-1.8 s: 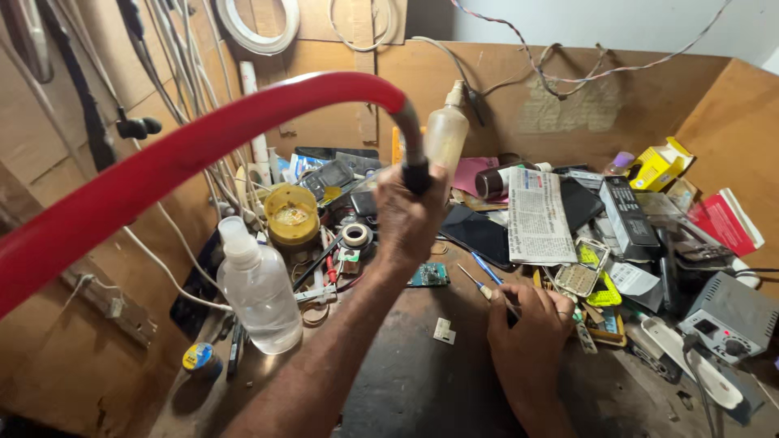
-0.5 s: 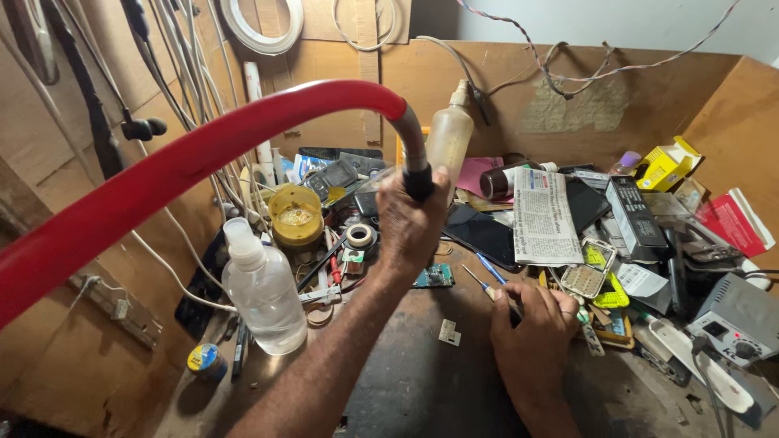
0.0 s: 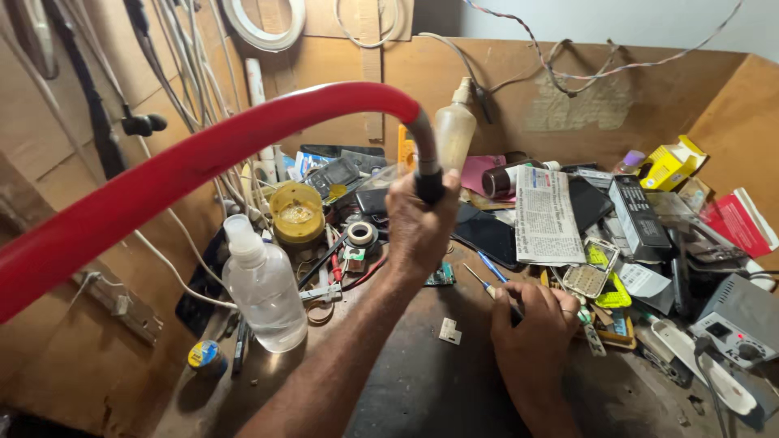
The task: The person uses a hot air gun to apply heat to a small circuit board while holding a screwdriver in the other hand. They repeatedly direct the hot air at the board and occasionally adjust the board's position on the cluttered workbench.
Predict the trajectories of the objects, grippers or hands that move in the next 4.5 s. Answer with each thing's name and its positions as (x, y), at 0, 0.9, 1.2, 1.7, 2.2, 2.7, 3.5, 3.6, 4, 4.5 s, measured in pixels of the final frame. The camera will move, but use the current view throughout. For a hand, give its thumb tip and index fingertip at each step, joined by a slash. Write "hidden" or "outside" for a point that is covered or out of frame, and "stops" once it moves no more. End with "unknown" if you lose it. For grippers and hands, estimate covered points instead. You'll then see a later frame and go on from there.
hot air gun with red hose: (430, 187) (428, 181) (426, 185) (422, 178) (417, 181) (423, 182) (419, 180) (409, 179) (409, 184) (420, 189)
left hand: (453, 170)/(448, 199) (454, 166)/(449, 195) (450, 172)/(445, 199) (447, 169)/(445, 197) (446, 166)/(442, 195) (447, 169)/(441, 198) (444, 167)/(440, 195) (440, 164)/(436, 195) (437, 170)/(433, 197) (444, 172)/(440, 202)

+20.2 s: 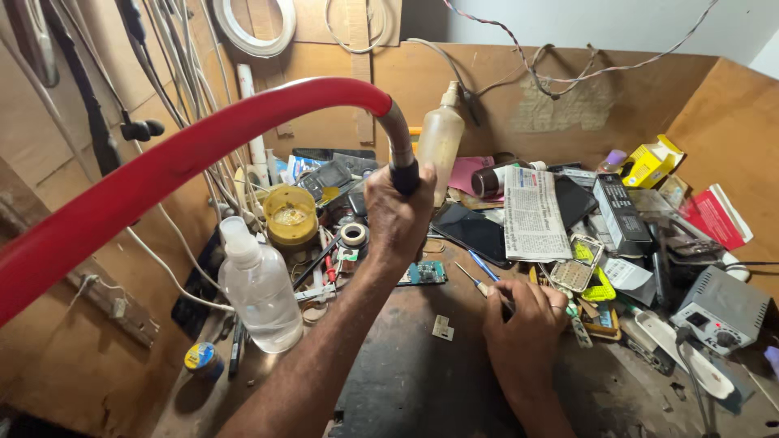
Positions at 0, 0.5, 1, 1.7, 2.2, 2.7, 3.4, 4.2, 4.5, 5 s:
hot air gun with red hose: (405, 179) (419, 186) (412, 181) (417, 182) (409, 178) (411, 182) (406, 181) (414, 185) (400, 182) (419, 189)

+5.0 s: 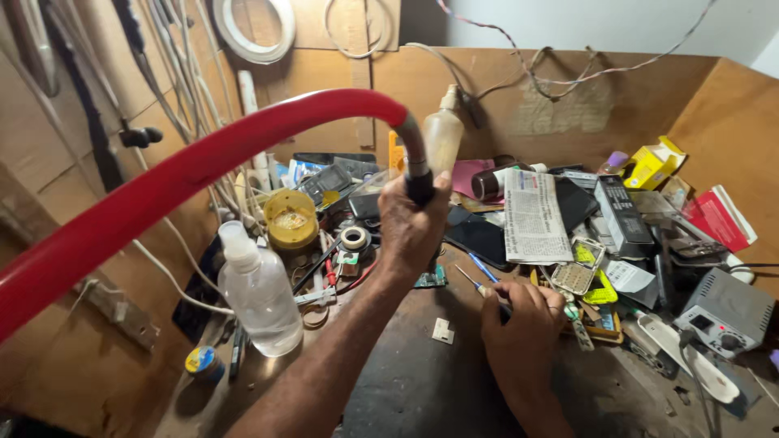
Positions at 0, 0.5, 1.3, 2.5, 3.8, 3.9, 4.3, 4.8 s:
hot air gun with red hose: (420, 190) (411, 182) (404, 179) (407, 187) (401, 197) (400, 198) stops
left hand: (443, 172)/(438, 200) (438, 171)/(435, 199) (432, 169)/(433, 193) (436, 174)/(433, 204) (431, 181)/(427, 209) (431, 185)/(427, 211) (432, 185)/(428, 215) (428, 188)/(424, 220)
right hand: (489, 294)/(496, 292) (490, 293)/(499, 292) (491, 294)/(499, 293) (489, 295)/(498, 294) (483, 304)/(492, 300) (481, 304)/(491, 299) (483, 300)/(492, 294) (509, 245)/(567, 227)

